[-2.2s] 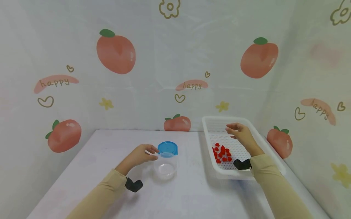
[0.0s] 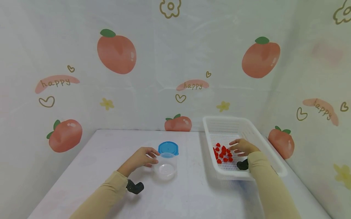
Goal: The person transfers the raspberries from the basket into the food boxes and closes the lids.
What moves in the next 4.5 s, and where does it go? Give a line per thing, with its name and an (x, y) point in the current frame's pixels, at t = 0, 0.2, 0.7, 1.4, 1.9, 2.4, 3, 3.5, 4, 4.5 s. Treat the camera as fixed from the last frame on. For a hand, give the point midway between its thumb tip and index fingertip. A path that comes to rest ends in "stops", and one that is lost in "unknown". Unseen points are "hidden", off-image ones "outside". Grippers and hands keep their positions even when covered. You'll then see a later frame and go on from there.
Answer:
right hand: (229, 148) (230, 150) (230, 154) (231, 156) (232, 160) (232, 161) (232, 162) (232, 160) stops

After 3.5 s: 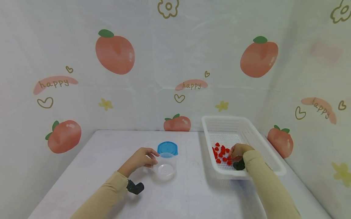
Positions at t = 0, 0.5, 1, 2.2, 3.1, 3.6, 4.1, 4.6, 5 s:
red raspberry: (229, 158) (229, 157) (228, 157) (223, 139) (209, 137) (200, 141) (190, 147) (181, 156) (177, 160)
right hand: (231, 160) (230, 160) (229, 159) (223, 140) (211, 137) (201, 141) (191, 147) (181, 157) (177, 161)

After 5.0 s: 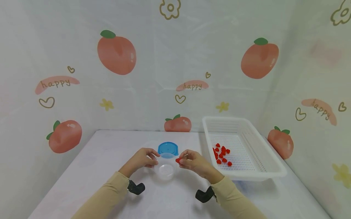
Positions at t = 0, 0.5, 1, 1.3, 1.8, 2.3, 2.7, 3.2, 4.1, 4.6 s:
red raspberry: (178, 160) (177, 161) (176, 163) (177, 163) (160, 168) stops
right hand: (178, 161) (177, 163) (176, 164) (175, 164) (175, 164) (176, 164) (177, 162) (192, 140) (227, 123) (229, 134)

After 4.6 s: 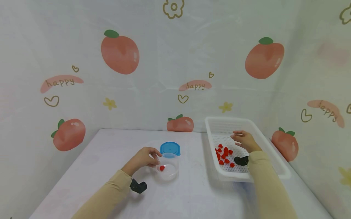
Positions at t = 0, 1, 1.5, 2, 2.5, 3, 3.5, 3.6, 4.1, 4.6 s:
red raspberry: (230, 152) (230, 152) (231, 153) (230, 154) (230, 152) (229, 139) (221, 125) (218, 123) (205, 123) (191, 137)
right hand: (232, 135) (230, 150) (230, 156) (230, 158) (229, 155) (228, 141) (219, 126) (217, 124) (203, 124) (189, 139)

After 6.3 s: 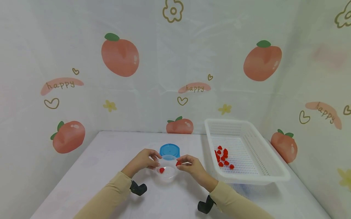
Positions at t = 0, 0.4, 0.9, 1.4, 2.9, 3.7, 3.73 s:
red raspberry: (179, 163) (172, 174) stops
right hand: (175, 165) (175, 165) (175, 165) (176, 161) (229, 131) (225, 150) (225, 150)

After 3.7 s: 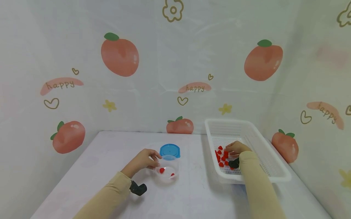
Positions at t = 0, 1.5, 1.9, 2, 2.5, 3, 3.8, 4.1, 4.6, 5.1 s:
red raspberry: (226, 152) (223, 137) (221, 130) (220, 128) (213, 126) (199, 134) (181, 151) (178, 158) (176, 162) (176, 163)
right hand: (225, 150) (221, 138) (220, 131) (220, 129) (212, 126) (198, 135) (179, 152) (176, 159) (174, 163) (173, 165)

